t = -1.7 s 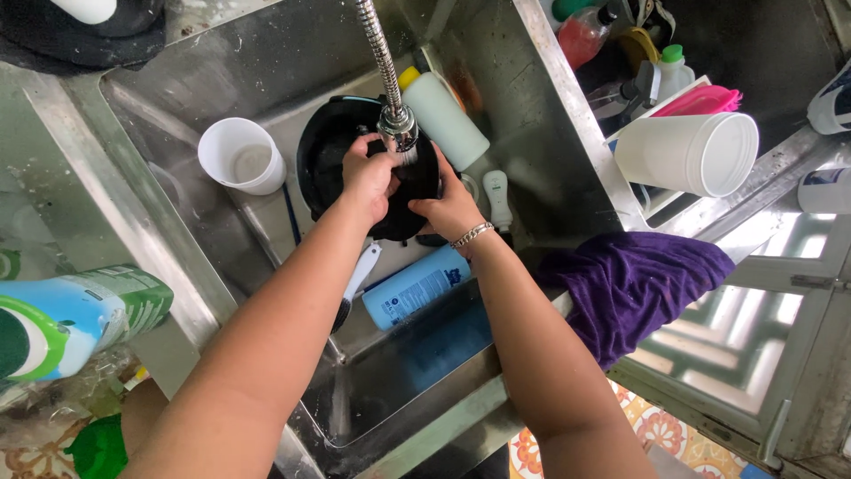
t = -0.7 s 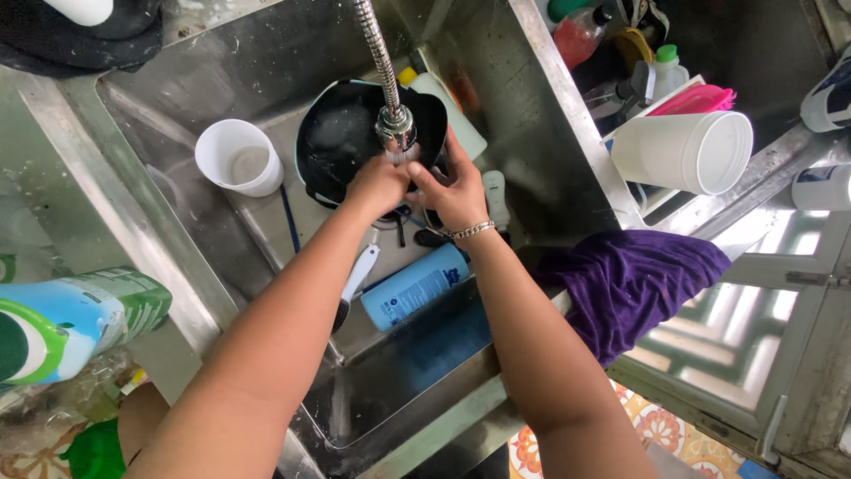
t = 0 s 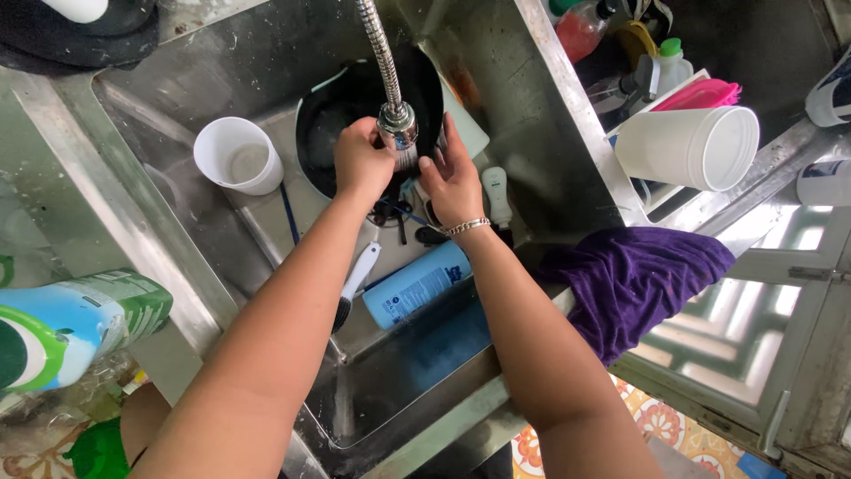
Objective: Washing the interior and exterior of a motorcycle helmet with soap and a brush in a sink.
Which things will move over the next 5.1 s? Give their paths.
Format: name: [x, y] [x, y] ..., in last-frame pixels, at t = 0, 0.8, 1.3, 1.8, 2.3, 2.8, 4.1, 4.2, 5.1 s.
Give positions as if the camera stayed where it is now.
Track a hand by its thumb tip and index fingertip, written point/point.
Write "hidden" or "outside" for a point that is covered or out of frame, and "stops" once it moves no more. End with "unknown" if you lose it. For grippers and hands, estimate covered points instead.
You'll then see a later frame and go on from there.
blue helmet with black lining and visor: [367, 130] [382, 139] [381, 137] [399, 141] [358, 204] [341, 261] [383, 278] [392, 285] [302, 337]
left hand: [394, 139]/[395, 131] [408, 228]/[408, 192] [351, 132]/[331, 104] [366, 164]/[329, 128] [316, 211]/[297, 205] [292, 294]/[252, 277] [356, 476]/[447, 467] outside [220, 463]/[138, 395]
right hand: [422, 163]/[445, 118] [429, 171]/[467, 134] [411, 189]/[443, 141] [402, 174]/[402, 167] [387, 163]/[364, 153] [320, 298]/[326, 256] [407, 222]/[379, 194] [418, 230]/[382, 199] [404, 287]/[385, 238]

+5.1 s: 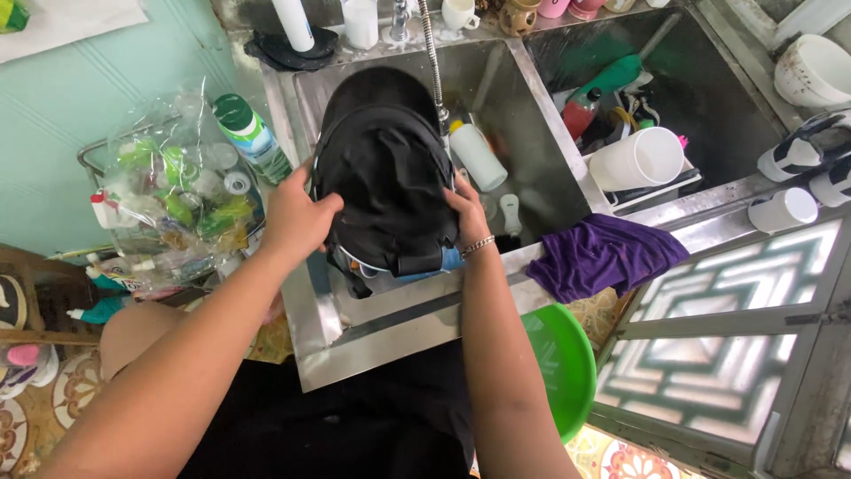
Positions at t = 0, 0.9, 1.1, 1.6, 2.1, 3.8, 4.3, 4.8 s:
blue helmet with black lining and visor: [384, 180] [403, 219] [409, 209] [417, 192] [424, 177] [428, 196] [434, 200] [433, 203]
left hand: [337, 195]/[319, 145] [369, 230]/[361, 204] [358, 210]/[349, 189] [351, 206]/[346, 183] [370, 189]/[368, 148] [388, 207]/[381, 175] [395, 204]/[392, 179] [392, 210]/[391, 185]
right hand: [444, 191]/[439, 167] [441, 226]/[446, 238] [460, 221]/[465, 224] [469, 216]/[463, 206] [470, 212]/[467, 200] unknown

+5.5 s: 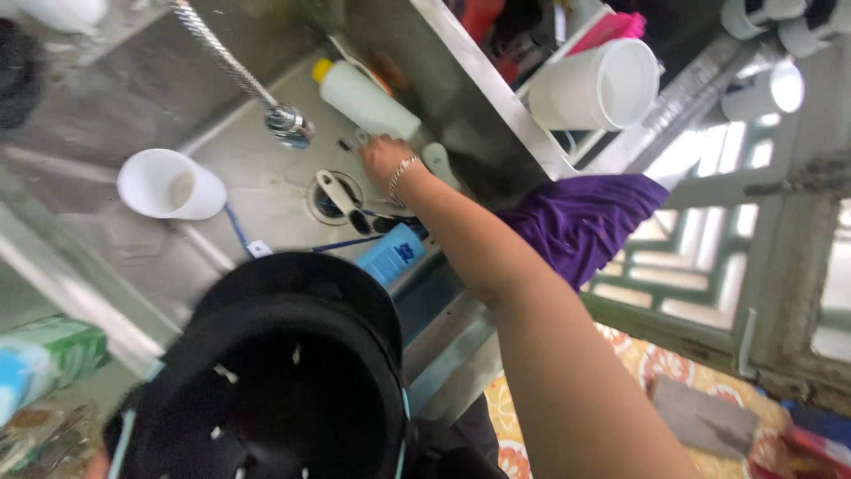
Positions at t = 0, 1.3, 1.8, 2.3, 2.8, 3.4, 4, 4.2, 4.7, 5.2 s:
blue helmet with black lining and visor: [266, 386] outside outside outside outside outside outside outside outside outside
white scrub brush with grey grip: hidden [217, 273] outside outside [141, 353] outside outside outside outside outside
left hand: outside/[163, 458] outside outside outside outside outside outside outside outside outside
right hand: [378, 168]/[371, 155] [235, 280]/[214, 255] outside outside [212, 385]/[204, 354] outside outside outside outside outside

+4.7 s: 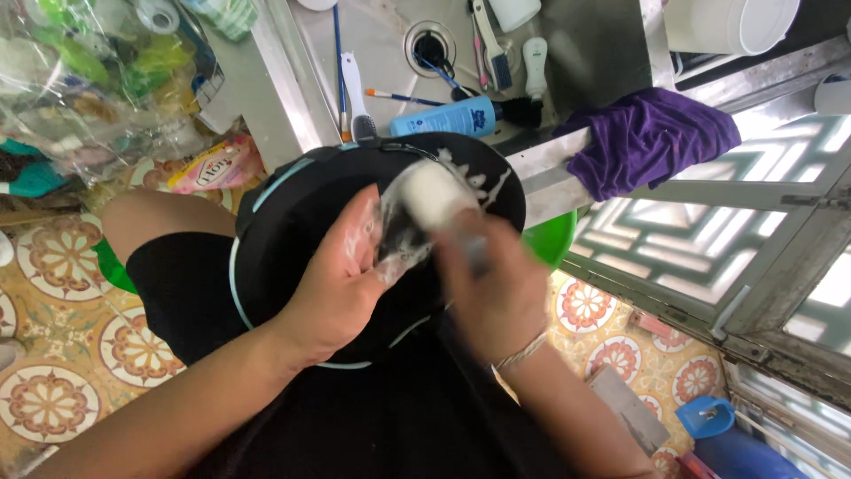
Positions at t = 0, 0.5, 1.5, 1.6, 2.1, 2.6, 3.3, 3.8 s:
blue helmet with black lining and visor: [370, 246] [370, 257] [367, 261] [366, 250] [360, 255] [360, 271] [351, 263] [359, 263]
white scrub brush with grey grip: [445, 213] [457, 218] [451, 211] [403, 243] [422, 231] [460, 203] [429, 183] [435, 211]
left hand: [394, 271]/[389, 192] [391, 275]/[380, 195] [389, 288]/[383, 191] [378, 298]/[389, 193] [325, 239]/[376, 199] [313, 244]/[383, 205] [303, 250]/[376, 201] [322, 250]/[363, 203]
right hand: [434, 247]/[456, 230] [436, 251]/[456, 238] [427, 248]/[448, 232] [419, 256]/[440, 240] [415, 258]/[436, 243] [437, 225]/[454, 208] [421, 212]/[437, 194] [445, 226]/[454, 204]

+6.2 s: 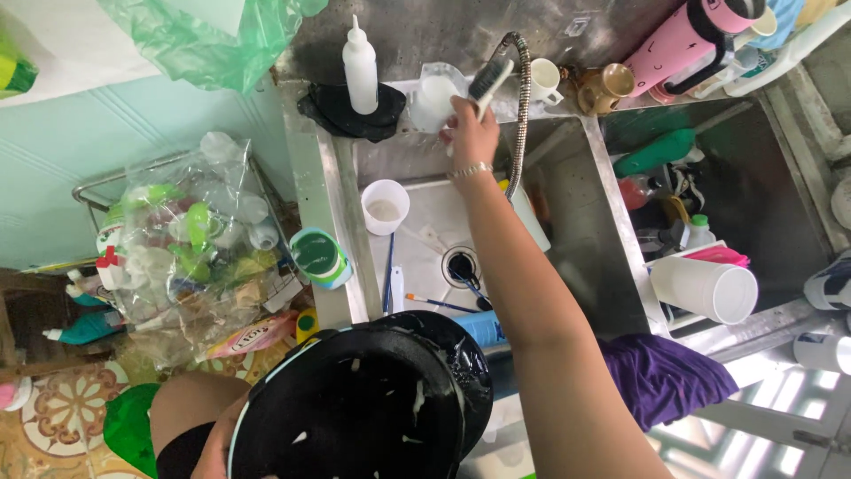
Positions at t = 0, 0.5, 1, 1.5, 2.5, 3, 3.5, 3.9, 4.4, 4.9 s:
blue helmet with black lining and visor: [359, 403] [349, 452] outside outside hidden hidden [309, 417] [340, 456] [343, 455] outside
white scrub brush with grey grip: [488, 85] [664, 339] [548, 404] [545, 378] [740, 425] [753, 420] [729, 332] [741, 335] [752, 349] [519, 423]
clear plastic measuring cup of soap: [436, 98] [526, 419] outside [458, 470] [708, 417] [721, 406] [695, 339] [689, 335] [683, 327] [683, 327]
left hand: outside/[255, 426] outside/[259, 391] outside/[242, 432] outside/[238, 432] unknown
right hand: [456, 102]/[460, 107] [567, 360]/[606, 375] [487, 427]/[513, 396] [489, 404]/[517, 381] [707, 418]/[702, 418] [718, 408]/[713, 408] [702, 335]/[697, 341] [714, 330]/[707, 338] [727, 344]/[718, 349] [526, 444]/[542, 416]

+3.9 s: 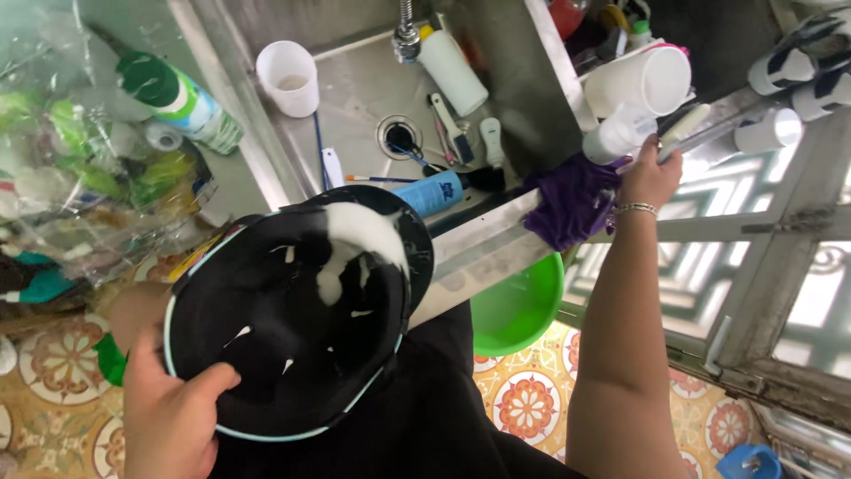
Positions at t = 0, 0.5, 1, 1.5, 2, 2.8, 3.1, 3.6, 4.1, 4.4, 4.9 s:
blue helmet with black lining and visor: [293, 317] [292, 313] [324, 312] [318, 312] [317, 316] [303, 317] [291, 322] [299, 307] [325, 313] [333, 302] [334, 300]
white scrub brush with grey grip: [679, 132] [690, 142] [440, 237] [389, 246] [409, 283] [389, 312] [390, 297] [347, 267] [361, 219] [637, 176] [682, 131]
left hand: [235, 371]/[198, 309] [238, 365]/[206, 295] [255, 357]/[199, 251] [252, 356]/[208, 256] [243, 355]/[232, 262] [231, 364]/[220, 280] [225, 377]/[185, 286] [233, 366]/[180, 271] [262, 345]/[215, 260] [265, 341]/[232, 256] [264, 343]/[235, 263]
right hand: [654, 134]/[649, 147] [667, 145]/[660, 154] [451, 254]/[460, 224] [397, 265]/[401, 242] [427, 290]/[419, 268] [406, 319]/[397, 298] [407, 311]/[402, 288] [353, 292]/[356, 261] [367, 240]/[377, 218] [584, 175]/[596, 185] [650, 124]/[650, 149]

